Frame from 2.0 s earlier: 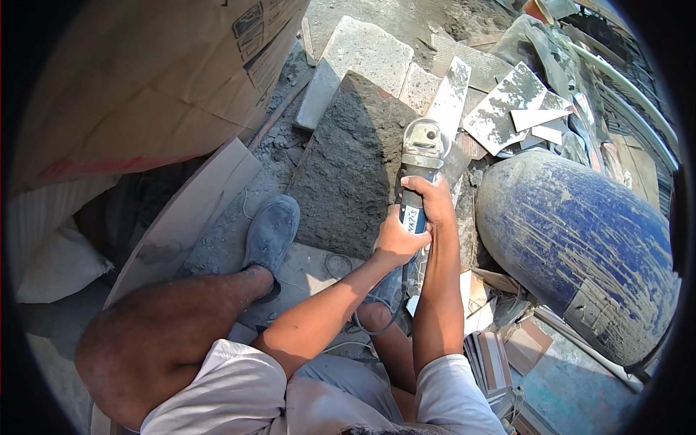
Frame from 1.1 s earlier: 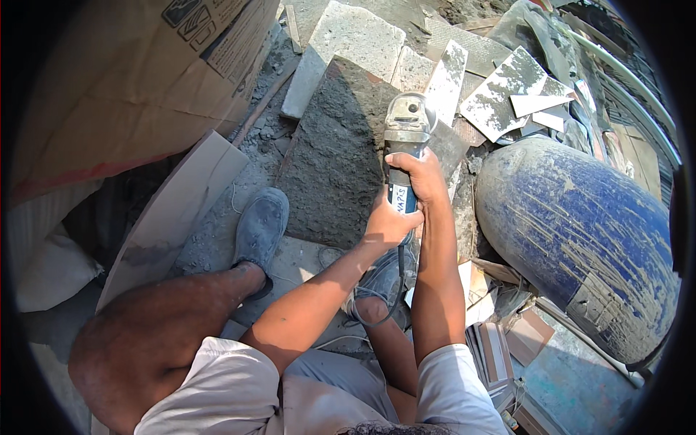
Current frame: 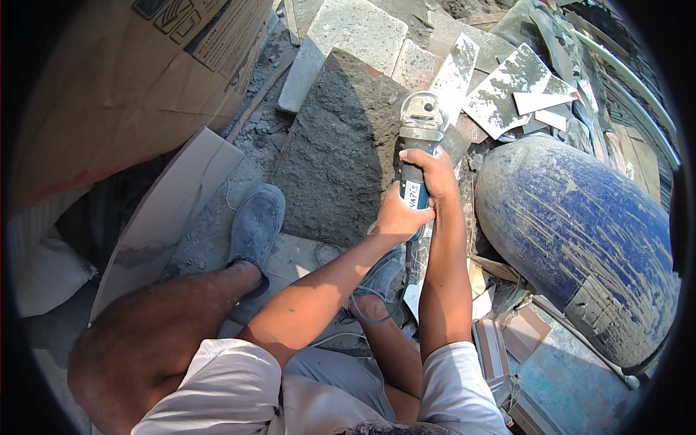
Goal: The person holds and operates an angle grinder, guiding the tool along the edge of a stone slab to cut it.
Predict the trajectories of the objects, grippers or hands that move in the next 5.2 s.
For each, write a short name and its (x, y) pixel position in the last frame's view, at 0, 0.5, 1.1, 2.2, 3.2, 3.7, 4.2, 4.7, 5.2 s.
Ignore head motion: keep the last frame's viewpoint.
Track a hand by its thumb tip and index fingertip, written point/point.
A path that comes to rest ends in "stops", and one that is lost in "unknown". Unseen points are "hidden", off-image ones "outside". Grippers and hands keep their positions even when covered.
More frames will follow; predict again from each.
blue and silver angle grinder: (416, 150) (427, 148) (425, 149) (437, 159) (427, 167) (418, 176) (407, 170) (419, 173) (434, 221)
left hand: (429, 210)/(417, 194) (437, 206)/(425, 190) (438, 209)/(427, 191) (443, 215)/(430, 199) (435, 221)/(423, 206) (429, 235)/(416, 217) (425, 225)/(416, 208) (427, 230)/(418, 211) (415, 269)/(403, 247)
right hand: (405, 153)/(407, 146) (413, 148)/(416, 143) (414, 149)/(416, 142) (423, 159)/(425, 154) (412, 168)/(414, 160) (404, 180)/(407, 169) (394, 176)/(396, 164) (404, 177)/(410, 163) (422, 225)/(423, 211)

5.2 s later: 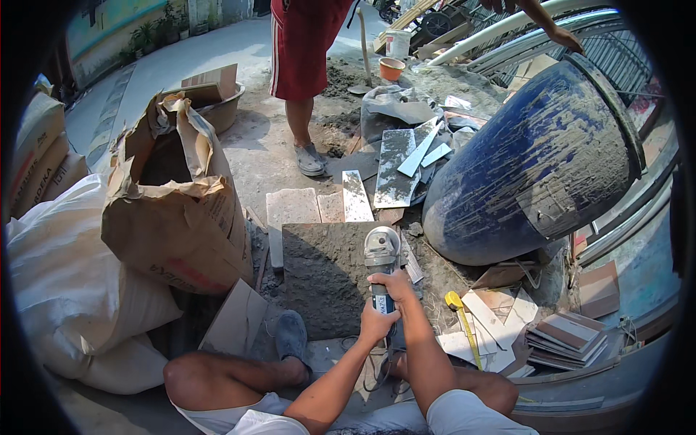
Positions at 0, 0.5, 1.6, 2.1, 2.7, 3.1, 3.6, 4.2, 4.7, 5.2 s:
blue and silver angle grinder: (382, 274) (357, 280) (347, 256) (346, 256) (348, 251) stops
left hand: (397, 310)/(383, 304) (382, 314)/(367, 310) (375, 278)/(364, 275) (374, 279)/(363, 277) (377, 275)/(364, 274) (374, 274)/(363, 271) (377, 271)/(366, 271) (375, 275)/(363, 272) (375, 271)/(365, 267) (376, 272)/(368, 267)
right hand: (369, 279)/(370, 273) (347, 288)/(350, 285) (338, 262)/(342, 258) (337, 264)/(339, 259) (337, 259)/(340, 254) stops

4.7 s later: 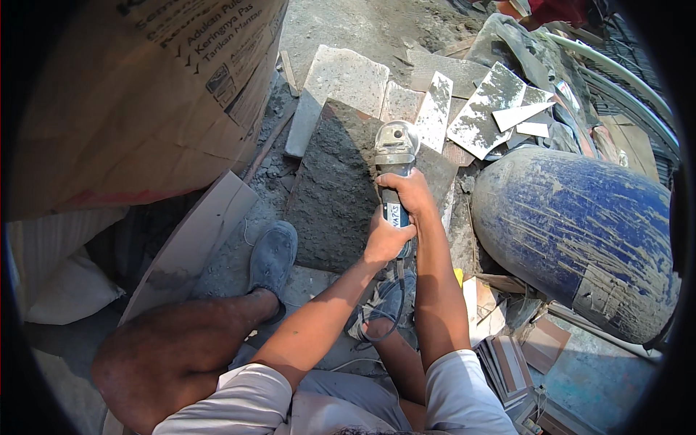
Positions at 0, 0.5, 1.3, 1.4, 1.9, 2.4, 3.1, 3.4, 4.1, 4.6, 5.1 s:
blue and silver angle grinder: (395, 174) (395, 174) (395, 205) (399, 212) (400, 235) (400, 228) (403, 219) (404, 215) (429, 209) (425, 212) (424, 206)
left hand: (419, 226)/(405, 209) (418, 227)/(409, 211) (413, 252)/(396, 239) (414, 259)/(400, 247) (408, 287)/(398, 271) (416, 277)/(407, 259) (420, 267)/(410, 253) (421, 260)/(409, 248) (436, 253)/(424, 242) (434, 260)/(424, 246) (417, 248)/(408, 235)
right hand: (380, 180)/(384, 173) (381, 180)/(385, 174) (381, 210)/(383, 202) (385, 216)/(387, 208) (385, 240)/(390, 231) (388, 234)/(392, 224) (390, 225)/(393, 217) (392, 220)/(394, 211) (413, 211)/(416, 206) (410, 216)/(414, 209) (412, 209)/(414, 202)

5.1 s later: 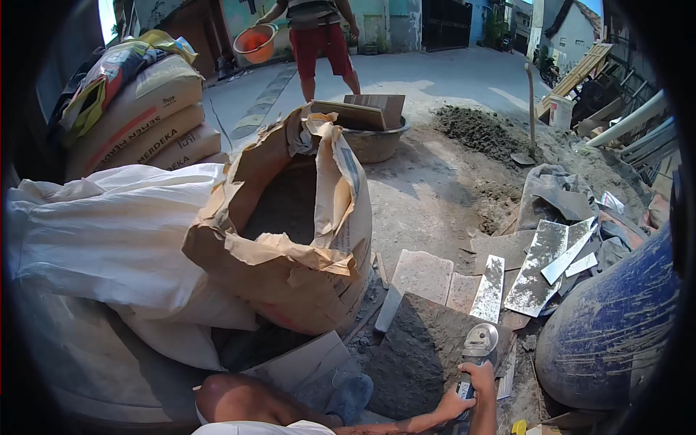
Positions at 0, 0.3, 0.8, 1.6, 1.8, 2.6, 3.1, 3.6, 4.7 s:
blue and silver angle grinder: (473, 362) (463, 361) (479, 361) (499, 375) (501, 379) (509, 397) (508, 399) (507, 395) (485, 385)
left hand: (468, 396)/(461, 387) (455, 398)/(450, 389) (468, 397)/(464, 358) (470, 427)/(478, 401) (477, 428)/(473, 401) (485, 431)/(474, 408) (481, 430)/(470, 410) (477, 422)/(467, 407) (465, 426)/(461, 406)
right hand: (461, 366)/(465, 360) (452, 364)/(456, 358) (468, 361)/(470, 359) (491, 378)/(488, 369) (496, 378)/(530, 372) (511, 393)/(535, 395) (517, 394)/(531, 401) (514, 392)/(524, 401) (475, 388)/(474, 384)

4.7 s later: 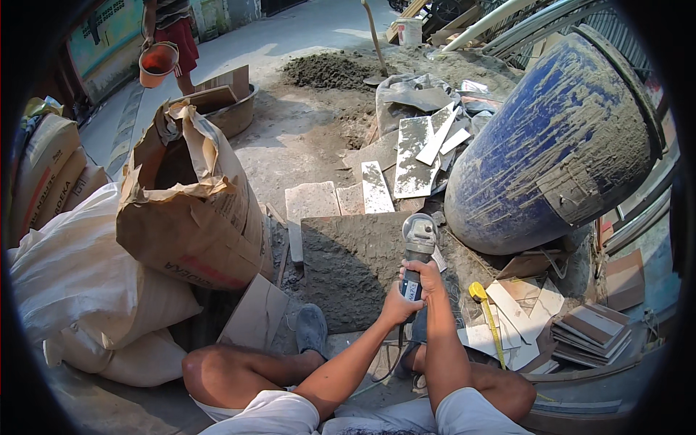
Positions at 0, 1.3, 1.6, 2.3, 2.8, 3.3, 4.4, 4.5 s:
blue and silver angle grinder: (416, 259) (396, 237) (394, 237) (388, 231) (391, 233) (397, 233) (372, 232) (373, 232)
left hand: (423, 302)/(409, 288) (419, 261)/(410, 259) (420, 263)/(412, 260) (417, 252)/(408, 252) (419, 256)/(410, 255) (423, 254)/(412, 254) (404, 253)/(396, 251) (404, 253)/(395, 251)
right hand: (407, 263)/(406, 262) (388, 243)/(390, 241) (385, 244)/(387, 240) (380, 236)/(381, 232) (381, 239)/(383, 234) (389, 238)/(391, 234) (365, 239)/(367, 233) (364, 239)/(366, 233)

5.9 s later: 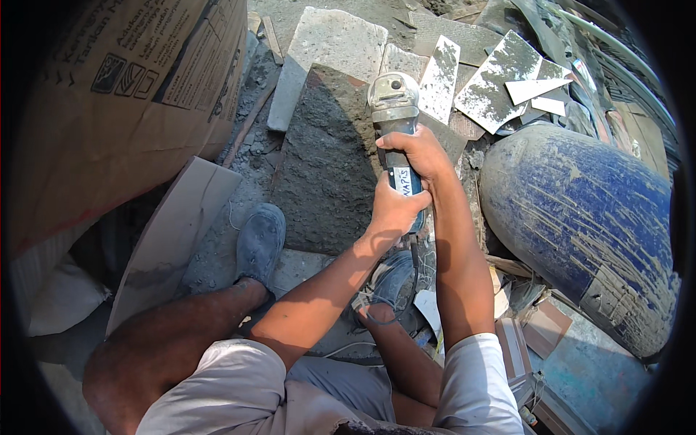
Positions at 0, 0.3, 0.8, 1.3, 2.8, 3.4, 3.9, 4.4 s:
blue and silver angle grinder: (398, 139) (407, 145) (402, 138) (404, 143) (382, 164) (398, 178) (389, 183) (387, 184)
left hand: (432, 194)/(418, 178) (434, 199)/(422, 183) (435, 194)/(422, 179) (436, 199)/(424, 182) (408, 218)/(402, 204) (419, 232)/(410, 219) (409, 237)/(396, 221) (404, 238)/(397, 222)
right hand: (383, 145)/(386, 137) (389, 149)/(392, 142) (386, 143)/(388, 137) (388, 149)/(391, 142) (370, 170)/(375, 160) (379, 184)/(384, 177) (373, 192)/(379, 181) (372, 194)/(378, 185)

